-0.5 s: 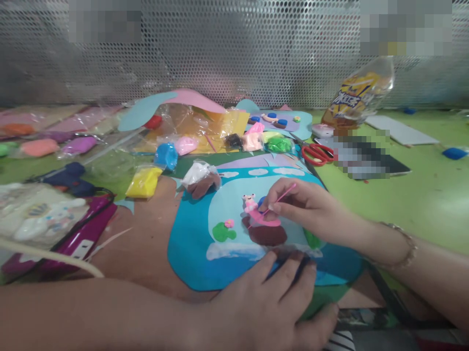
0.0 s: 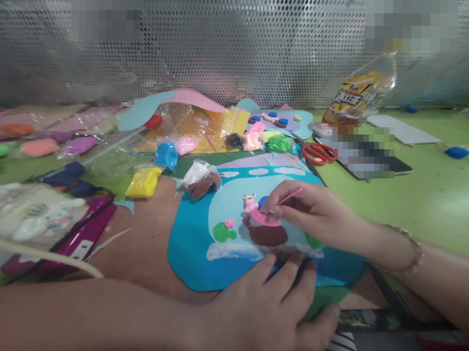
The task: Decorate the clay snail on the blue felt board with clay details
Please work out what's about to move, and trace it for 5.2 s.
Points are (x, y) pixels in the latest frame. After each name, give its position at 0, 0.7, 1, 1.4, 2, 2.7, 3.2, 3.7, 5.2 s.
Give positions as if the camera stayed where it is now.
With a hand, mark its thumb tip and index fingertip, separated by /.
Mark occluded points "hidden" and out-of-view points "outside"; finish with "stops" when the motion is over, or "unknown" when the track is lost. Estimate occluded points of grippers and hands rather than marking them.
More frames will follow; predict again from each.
right hand: (270, 208)/(270, 211) (268, 207)/(266, 211) (273, 208)/(268, 213) (277, 215)/(263, 217) (277, 218)/(263, 217) (274, 212)/(261, 214) (267, 211)/(258, 214) (266, 208)/(257, 212) (273, 211)/(266, 218)

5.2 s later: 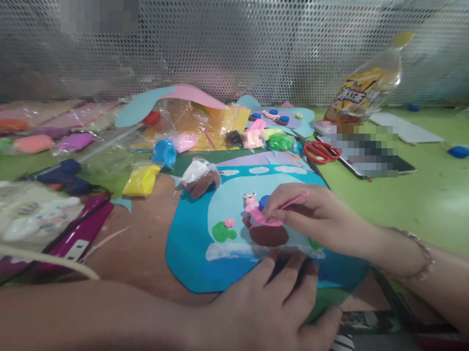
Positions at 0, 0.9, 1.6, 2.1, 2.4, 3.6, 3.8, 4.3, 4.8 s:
blue felt board with clay snail: (261, 227) (261, 227) (260, 227) (259, 227) (261, 228) (258, 216) stops
pink sculpting tool: (285, 206) (286, 211) (314, 181) (313, 183) (312, 180) (297, 205) (294, 210) (296, 218) (297, 223)
left hand: (315, 329)/(343, 309) (312, 328)/(343, 310) (293, 317)/(296, 256) (297, 344)/(306, 256) (302, 312)/(331, 297) (302, 338)/(308, 259) (309, 342)/(308, 258) stops
right hand: (275, 211)/(268, 218) (281, 216)/(271, 225) (303, 184)/(290, 180) (300, 186)/(286, 185) (301, 183)/(289, 181) (291, 212)/(283, 217) (289, 217)/(276, 220) (290, 223)/(273, 227) (291, 227)/(272, 230)

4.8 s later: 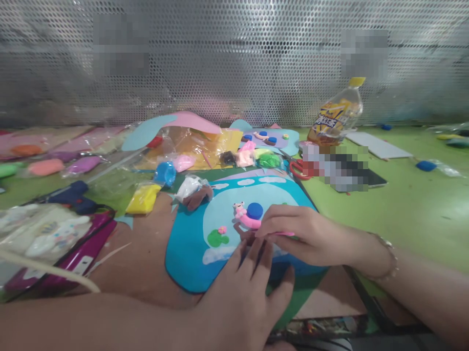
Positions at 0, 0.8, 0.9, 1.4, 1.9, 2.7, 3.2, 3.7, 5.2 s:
pink sculpting tool: (278, 234) (280, 211) (276, 212) (272, 214) (273, 215) (275, 219) (273, 219) (274, 217) (272, 215)
left hand: outside/(295, 269) outside/(304, 279) outside/(304, 278) outside/(302, 276) outside/(302, 276) outside/(302, 274) outside/(302, 276) outside/(298, 273) (279, 349)/(294, 278)
right hand: (274, 238)/(258, 241) (273, 222)/(272, 226) (273, 221)/(276, 229) (273, 226)/(279, 235) (275, 228)/(278, 236) (279, 231)/(284, 241) (278, 231)/(280, 240) (279, 228)/(283, 236) (275, 227)/(275, 233)

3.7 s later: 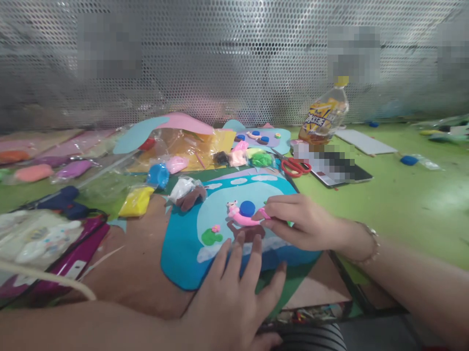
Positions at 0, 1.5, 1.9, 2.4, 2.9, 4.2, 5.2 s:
pink sculpting tool: (263, 214) (261, 212) (262, 213) (257, 206) hidden hidden (292, 201)
brown clay in plastic wrap: (191, 199) (191, 199) (191, 199) (191, 199) (191, 199) (224, 186) (239, 210)
left hand: (282, 340)/(288, 267) (272, 340)/(285, 272) (275, 335)/(287, 273) outside/(295, 269) (280, 298)/(276, 238) (221, 193)/(225, 192) (244, 219)/(242, 208)
right hand: (268, 224)/(272, 231) (265, 223)/(265, 229) (264, 224)/(267, 232) (263, 216)/(257, 218) (276, 182)/(268, 175) (260, 208)/(242, 183) (267, 234)/(256, 237)

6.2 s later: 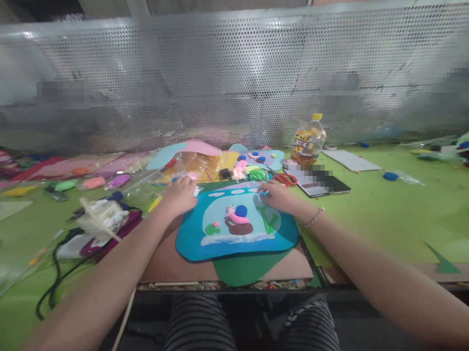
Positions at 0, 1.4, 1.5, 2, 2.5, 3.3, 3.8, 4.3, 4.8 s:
pale yellow clay in plastic bag: (252, 170) (252, 170) (252, 170) hidden hidden (225, 201) (219, 193) (214, 192) (216, 201)
left hand: (194, 195)/(196, 186) (211, 195)/(203, 197) (209, 196)/(206, 193) (203, 191)/(202, 191) (209, 193)/(206, 191) (227, 207)/(228, 198) (222, 204)/(223, 190) (220, 200)/(217, 194) (226, 209)/(218, 199)
right hand: (265, 197)/(259, 193) (263, 192)/(256, 193) (264, 192)/(256, 192) (252, 172)/(252, 166) (248, 174)/(249, 169) (227, 206)/(217, 200) (234, 193)/(231, 191) (232, 192)/(225, 190) (226, 199)/(222, 197)

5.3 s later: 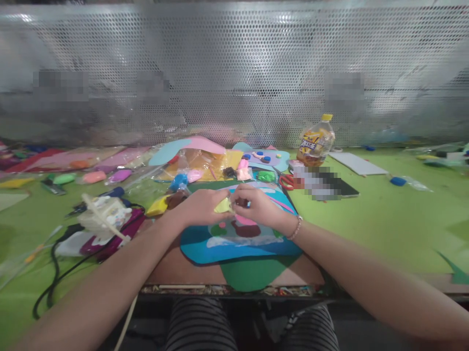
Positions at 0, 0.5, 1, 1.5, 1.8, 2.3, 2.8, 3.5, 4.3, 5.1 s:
left hand: (235, 214)/(227, 205) (234, 216)/(228, 206) (235, 213)/(229, 205) (236, 209)/(231, 202) (234, 203)/(226, 196) (238, 214)/(230, 204) (236, 207)/(229, 197) (236, 207)/(230, 196) (237, 206)/(230, 200) (234, 211)/(233, 197)
right hand: (235, 206)/(234, 210) (235, 208)/(235, 215) (238, 206)/(234, 210) (249, 198)/(236, 203) (243, 194)/(236, 192) (243, 204)/(238, 206) (245, 196)/(243, 195) (242, 194)/(242, 194) (244, 199)/(240, 203) (246, 208)/(246, 212)

